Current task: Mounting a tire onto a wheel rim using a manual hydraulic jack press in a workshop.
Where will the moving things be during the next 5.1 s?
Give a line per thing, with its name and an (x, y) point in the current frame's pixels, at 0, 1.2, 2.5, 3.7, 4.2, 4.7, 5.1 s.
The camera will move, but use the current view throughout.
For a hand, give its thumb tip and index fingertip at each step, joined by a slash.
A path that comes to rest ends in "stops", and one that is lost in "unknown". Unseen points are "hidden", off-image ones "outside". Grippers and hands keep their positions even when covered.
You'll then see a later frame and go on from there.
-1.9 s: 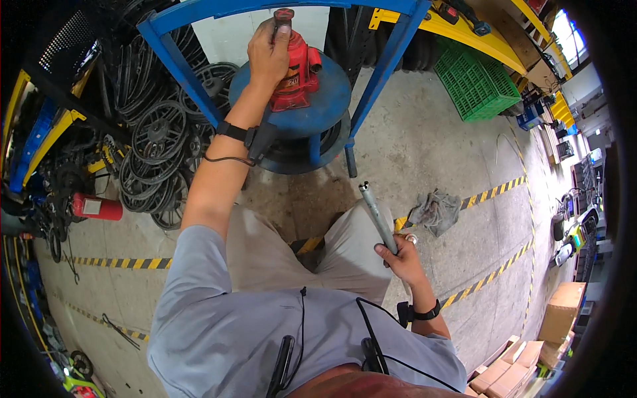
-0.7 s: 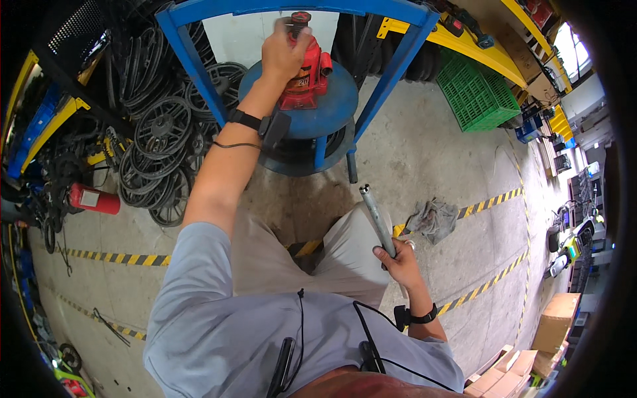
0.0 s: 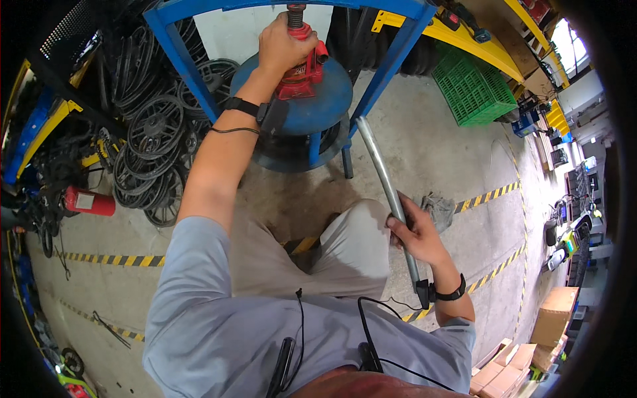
gray metal jack handle tube: (394, 204) (347, 137) (353, 117) (362, 91) (357, 88) (367, 119) (374, 143)
left hand: (315, 33)/(295, 24) (310, 58)/(275, 25) (308, 44)/(295, 22) (259, 106)/(250, 97) (260, 105)/(251, 95) (251, 105)/(239, 89) (347, 179)/(383, 163)
right hand: (391, 220)/(391, 199) (337, 140)/(343, 114) (363, 191)/(367, 185) (396, 139)/(396, 139) (386, 135)/(389, 141) (352, 127)/(347, 123) (403, 239)/(423, 227)

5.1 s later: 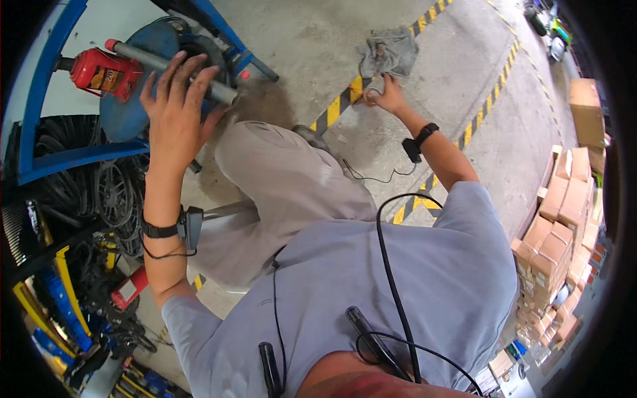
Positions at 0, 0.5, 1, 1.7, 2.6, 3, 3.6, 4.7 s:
gray metal jack handle tube: (169, 70) (154, 72) (158, 76) (160, 81) (139, 128) (139, 128) (139, 128) (113, 8)
aerosol lubricant spray can: (370, 97) (301, 60) (232, 51) (255, 62) (229, 124) (214, 130) (170, 151) (194, 240)
left hand: (213, 106)/(215, 64) (195, 121)/(184, 113) (225, 137)/(212, 139) (228, 131)/(210, 133) (177, 194)/(167, 163) (117, 272)/(100, 269) (145, 287)/(128, 287) (200, 232)/(187, 240)
right hand: (370, 95)/(383, 70) (298, 62)/(307, 30) (211, 58)/(202, 32) (232, 73)/(213, 48) (232, 125)/(199, 112) (218, 129)/(187, 119) (172, 139)/(149, 125) unknown

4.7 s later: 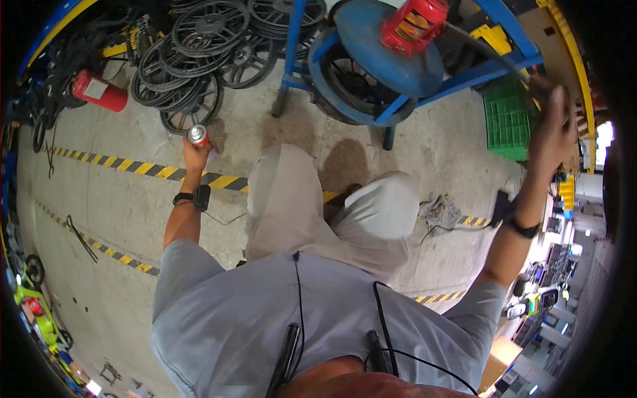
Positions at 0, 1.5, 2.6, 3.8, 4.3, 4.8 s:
gray metal jack handle tube: (498, 58) (474, 95) (503, 55) (455, 91) stops
aerosol lubricant spray can: (203, 142) hidden (216, 159) stops
left hand: (212, 143)/(194, 133) outside outside outside outside outside
right hand: (554, 92)/(543, 84) (457, 139)/(462, 151) (535, 68)/(530, 76) (408, 140)/(418, 141) (410, 139)/(412, 133) (400, 150)/(415, 155)

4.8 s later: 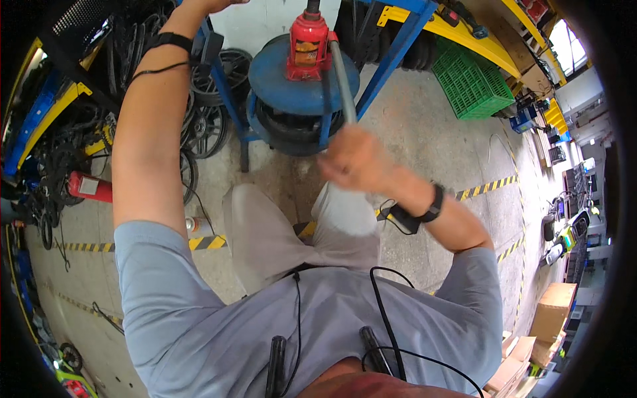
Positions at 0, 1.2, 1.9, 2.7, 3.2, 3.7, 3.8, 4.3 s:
gray metal jack handle tube: (344, 93) (367, 63) (348, 81) (349, 36) (350, 38) (360, 33) (372, 25) (357, 31)
left hand: outside (243, 1)/outside outside (242, 1)/outside (249, 1)/outside (236, 0)/outside stops
right hand: (322, 166)/(337, 164) (359, 85)/(380, 98) (332, 145)/(331, 136) (353, 28)/(371, 40) (343, 72)/(346, 70) (338, 14)/(351, 21) (339, 13)/(347, 20) (333, 44)/(347, 56)

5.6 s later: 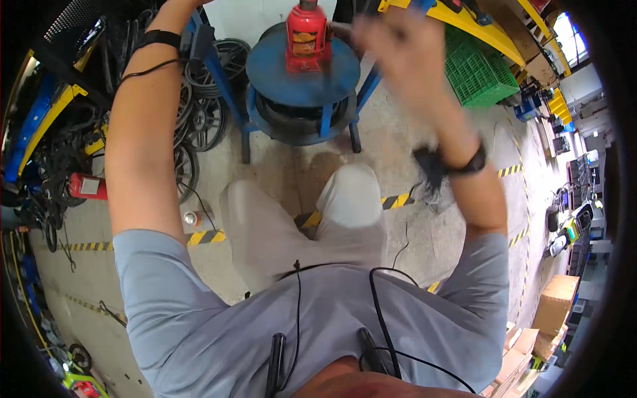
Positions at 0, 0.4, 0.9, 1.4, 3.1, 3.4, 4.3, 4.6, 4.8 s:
gray metal jack handle tube: (348, 32) (338, 92) (340, 85) (341, 73) (337, 36) (338, 35) (344, 87) (337, 70) (337, 86)
right hand: (360, 39)/(377, 42) (321, 157)/(324, 154) (320, 144)/(326, 141) (328, 137)/(333, 135) (347, 50)/(358, 57) (347, 60)/(357, 65) (329, 150)/(338, 150) (330, 118)/(341, 116) (323, 152)/(329, 149)

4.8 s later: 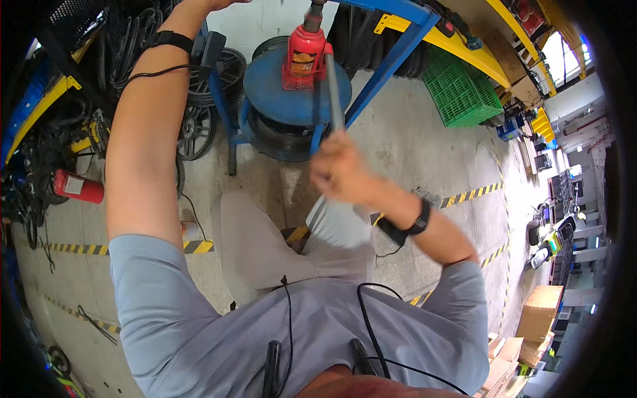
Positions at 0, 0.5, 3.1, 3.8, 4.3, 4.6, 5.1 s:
gray metal jack handle tube: (335, 104) (335, 104) (339, 68) (353, 46) (364, 42) (335, 108) (338, 106)
right hand: (317, 168)/(323, 165) (321, 165)/(329, 164) (318, 103)/(325, 100) (344, 30)/(357, 38) (352, 22)/(366, 30) (309, 157)/(319, 156) (313, 162)/(331, 168)

